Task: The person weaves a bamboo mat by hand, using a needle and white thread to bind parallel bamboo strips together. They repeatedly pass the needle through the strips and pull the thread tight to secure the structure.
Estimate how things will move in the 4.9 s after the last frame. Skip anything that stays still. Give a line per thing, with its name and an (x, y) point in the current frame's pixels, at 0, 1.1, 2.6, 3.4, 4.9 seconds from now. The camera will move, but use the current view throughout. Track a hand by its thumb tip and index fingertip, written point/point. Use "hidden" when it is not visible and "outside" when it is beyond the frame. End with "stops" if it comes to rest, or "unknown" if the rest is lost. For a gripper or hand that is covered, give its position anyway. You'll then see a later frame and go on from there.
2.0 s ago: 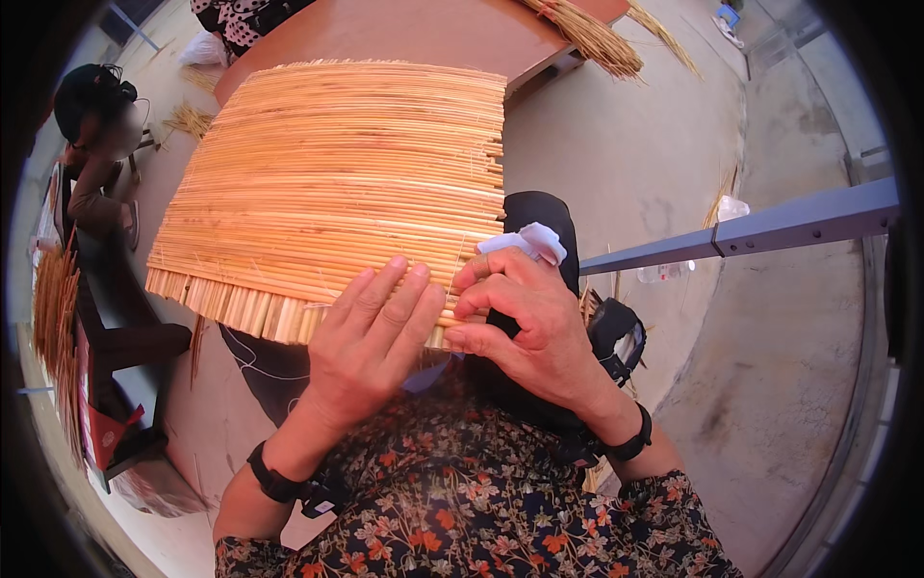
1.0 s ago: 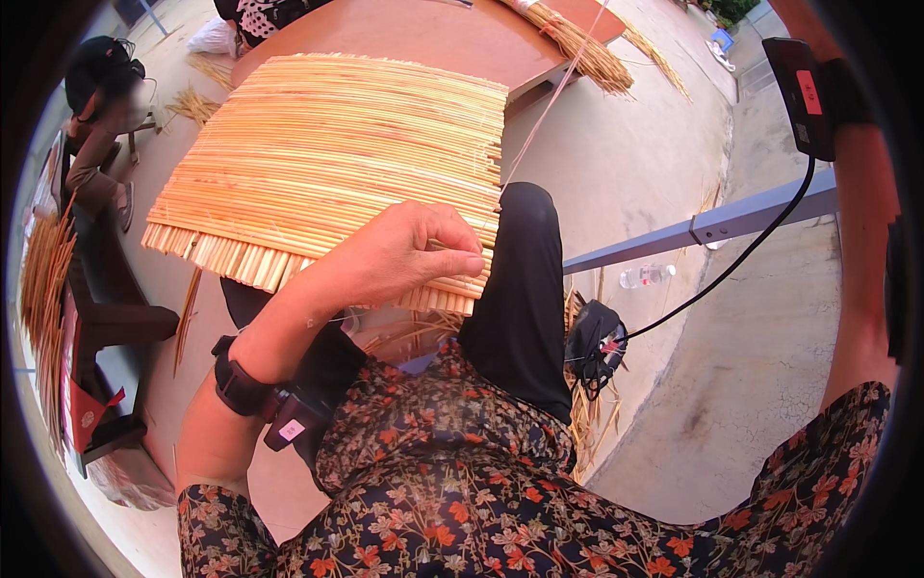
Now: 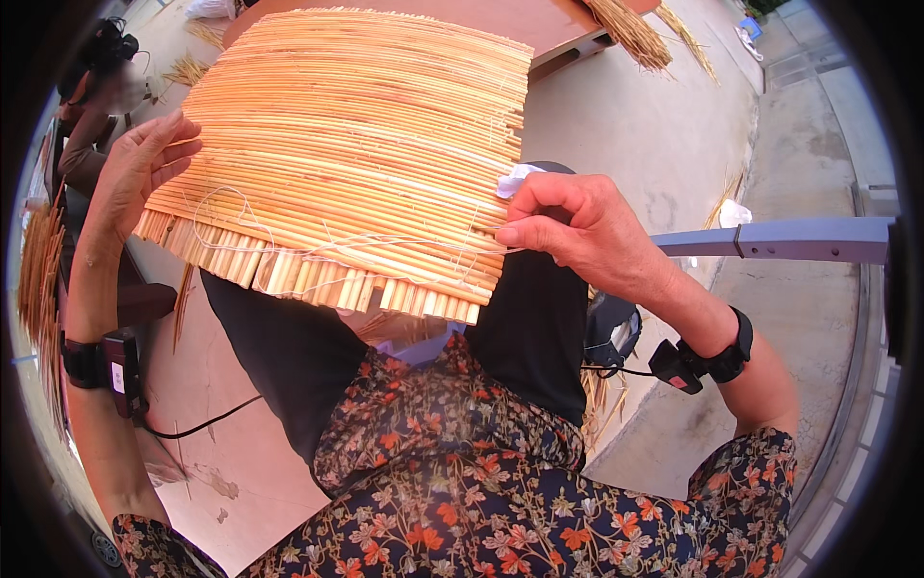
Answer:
bamboo strip mat: (351, 156) (351, 156) (343, 175) (341, 171) (353, 167)
sewing needle: (488, 236) (492, 249) (473, 303) (476, 301) hidden
white thread: (339, 243) (358, 228) (350, 176) (350, 174) (392, 165)
left hand: (177, 109)/(185, 129) (334, 210)/(303, 163) (411, 315)/(427, 285) (410, 312)/(428, 280) (398, 160)/(338, 114)
right hand: (512, 215)/(525, 222) (516, 249)/(520, 239) (509, 311)/(527, 310) (531, 296)/(515, 291) (471, 83)/(463, 92)

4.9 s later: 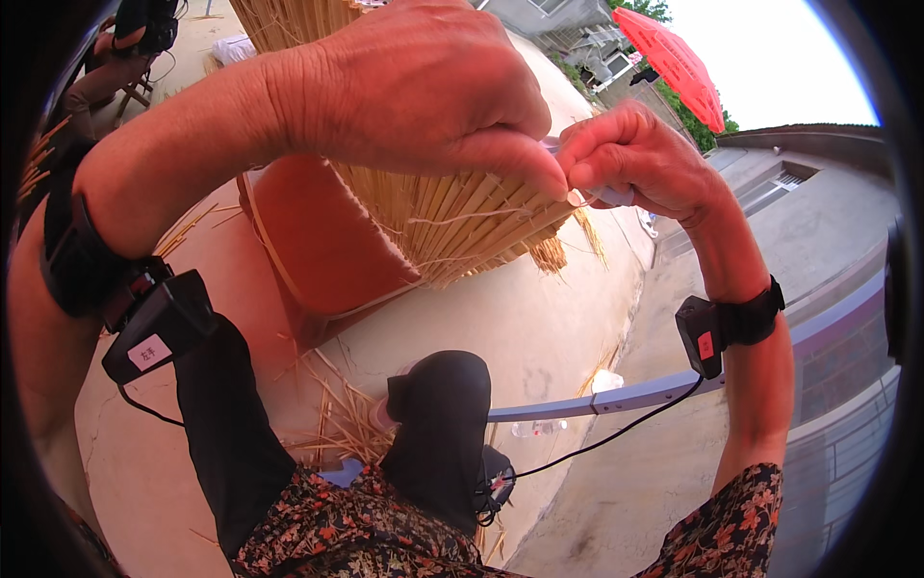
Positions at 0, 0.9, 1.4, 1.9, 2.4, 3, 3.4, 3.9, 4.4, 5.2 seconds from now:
bamboo strip mat: (426, 202) (426, 197) (426, 217) (431, 220) (431, 186) (452, 161) (455, 186) (246, 250) (243, 294) (247, 289)
white thread: (462, 220) (485, 244) (470, 255) hidden hidden (522, 183) (406, 198) (257, 234) (254, 278) (254, 297)
left hand: (538, 192)/(485, 135) (539, 195)/(483, 131) (524, 214)/(475, 144) (545, 221)/(485, 144) (588, 176)/(498, 110) (665, 156)/(527, 113) (574, 182)/(505, 106) (349, 443)/(318, 381) (335, 474)/(303, 423) (346, 472)/(315, 422)
right hand: (575, 173)/(556, 181) (568, 186)/(562, 194) (569, 198)/(577, 199) (559, 199)/(562, 202) (588, 173)/(575, 165) (612, 153)/(592, 165) (595, 174)/(594, 173) (422, 443)/(418, 437) (437, 484)/(425, 471) (405, 486)/(403, 479)

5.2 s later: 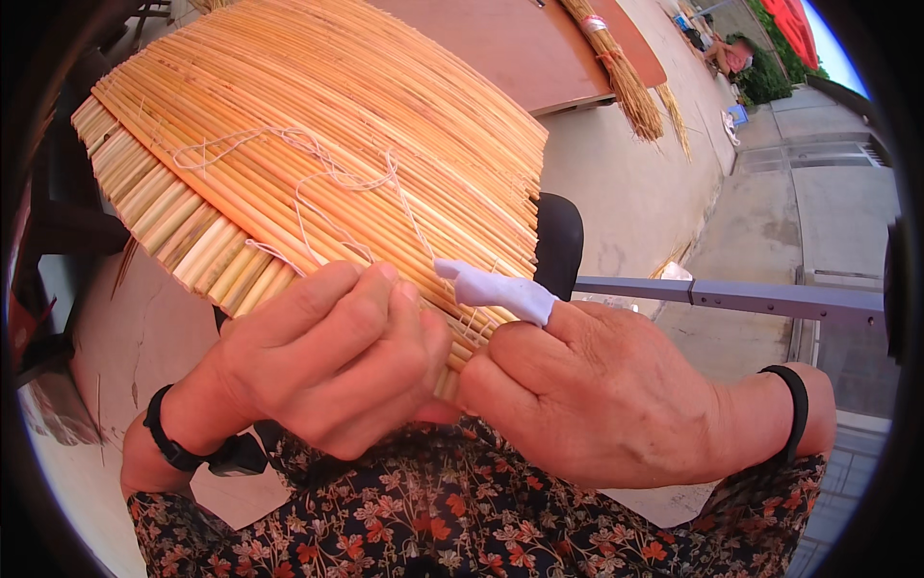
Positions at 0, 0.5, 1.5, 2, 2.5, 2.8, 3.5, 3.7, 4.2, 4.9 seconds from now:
bamboo strip mat: (321, 156) (312, 150) (302, 145) (315, 130) (338, 135) stops
sewing needle: hidden (494, 359) hidden hidden hidden (581, 277) (586, 140) (611, 113) (612, 91) (510, 204)
white thread: (329, 162) (276, 284) (247, 396) (226, 370) (264, 222) (501, 306) (423, 117) (438, 142) (529, 23) (249, 39)
left hand: (449, 378)/(413, 314) (425, 383)/(390, 315) (412, 352)/(388, 303) (385, 362)/(367, 328) (444, 319)/(496, 241) (449, 348)/(451, 326) (230, 143)/(261, 209) (239, 232)/(250, 282) unknown
right hand: (516, 395)/(517, 387) (547, 403)/(558, 381) (472, 363)/(489, 385) (795, 31)/(782, 168) (616, 226)/(598, 308) (601, 267)/(570, 262) (611, 152)/(585, 145) (641, 112)/(612, 105) (631, 89)/(621, 93) (527, 208)/(539, 216)

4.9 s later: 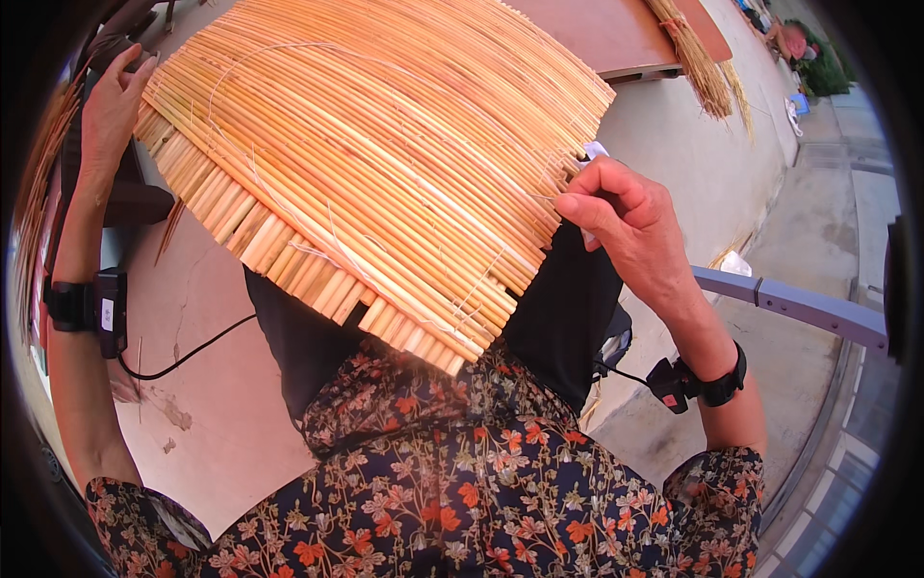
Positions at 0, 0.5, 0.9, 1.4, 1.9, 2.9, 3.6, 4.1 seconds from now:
bamboo strip mat: (378, 162) (381, 173) (387, 169) (380, 171) (380, 171) (587, 54) (545, 20) (548, 19)
sewing needle: (546, 198) (486, 336) (481, 334) (471, 338) (470, 338) hidden hidden hidden
white thread: (289, 51) (317, 199) (322, 190) (313, 192) (313, 194) (698, 35) (649, 17) (631, 30)
left hand: (154, 61)/(143, 50) (410, 350)/(431, 327) (424, 324)/(449, 302) (414, 326)/(438, 304) (414, 329)/(439, 307) unknown
right hand: (562, 203)/(573, 211) (520, 348)/(508, 336) (527, 356)/(499, 336) (523, 367)/(484, 344) (521, 358)/(493, 343) (801, 40)/(756, 8) (780, 66)/(761, 57) (774, 56)/(765, 49)

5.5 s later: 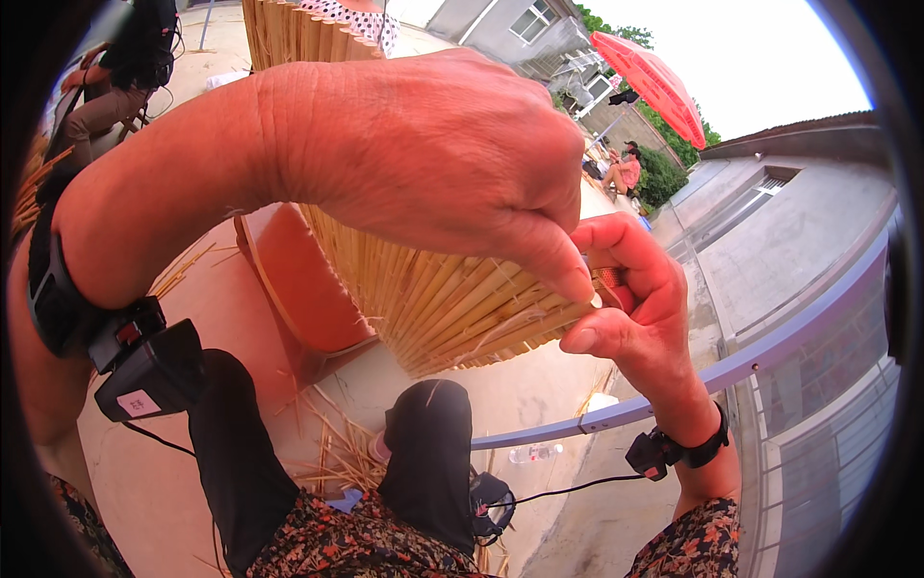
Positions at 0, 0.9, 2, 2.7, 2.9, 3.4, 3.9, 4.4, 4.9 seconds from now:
bamboo strip mat: (416, 286) (495, 266) (533, 327) (542, 331) (515, 353) (474, 389) (458, 400) (450, 401) (460, 408)
sewing needle: hidden (571, 362) (491, 400) (494, 395) (495, 404) (486, 464) hidden hidden hidden
white thread: (498, 321) (539, 334) (520, 311) (496, 410) (459, 364) (403, 427) (459, 438) (442, 449) (432, 454)
left hand: (561, 270)/(483, 203) (516, 309)/(482, 255) (509, 384)/(474, 330) (522, 386)/(485, 331) (514, 443)/(481, 381) (499, 487)/(466, 443) (505, 497)/(473, 462) (500, 501)/(469, 470) (505, 504)/(474, 471)
right hand: (552, 318)/(560, 233) (582, 361)/(569, 336) (523, 369)/(505, 373) (518, 377)/(502, 380) (504, 417)/(500, 410) (492, 490)/(495, 474) (490, 481)/(480, 464) (468, 492)/(467, 474) (458, 498)/(461, 486)

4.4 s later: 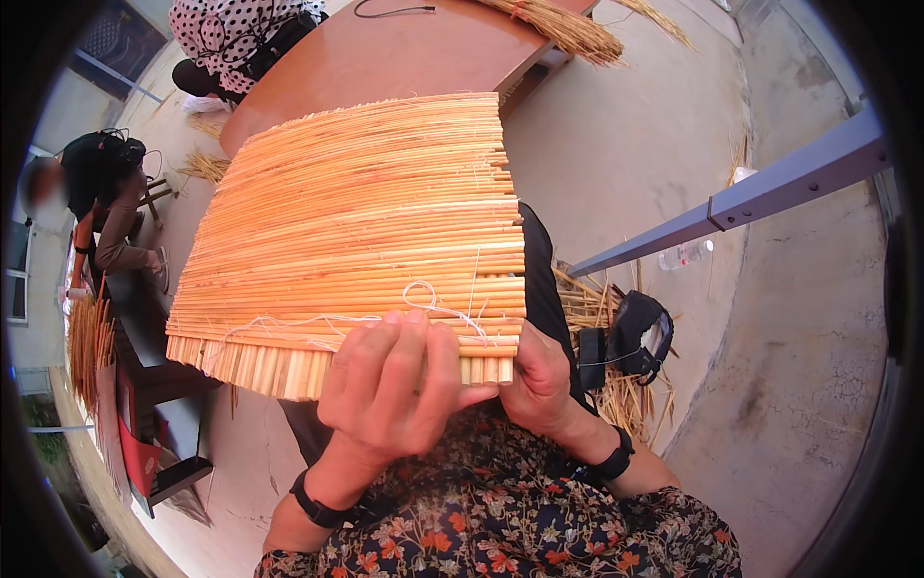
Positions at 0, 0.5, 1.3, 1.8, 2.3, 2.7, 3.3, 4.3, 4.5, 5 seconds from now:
bamboo strip mat: (361, 234) (366, 242) (353, 254) (361, 248) (351, 253) (361, 254) (379, 250) (341, 135) (385, 24) (430, 27)
sewing needle: hidden hidden hidden hidden hidden hidden hidden (593, 270) (501, 201) (404, 144)
white thread: (419, 299) (419, 307) (527, 363) (545, 321) (508, 361) (543, 348) (546, 371) (499, 288) (468, 322) (488, 319)
left hand: (495, 379)/(438, 330) (494, 387)/(432, 335) (466, 407)/(407, 366) (457, 401)/(403, 357) (466, 398)/(427, 366) (477, 381)/(448, 360) (487, 375)/(462, 338) (340, 227)/(304, 160) (322, 92)/(266, 57) (326, 43)/(286, 48)
right hand: (481, 354)/(464, 329) (477, 362)/(471, 346) (616, 321)/(612, 335) (683, 352)/(679, 358) (565, 312)/(560, 323) (600, 298)/(597, 308) (591, 321)/(590, 327) (597, 287)/(588, 289) (535, 250)/(525, 253) (453, 205)/(425, 173)

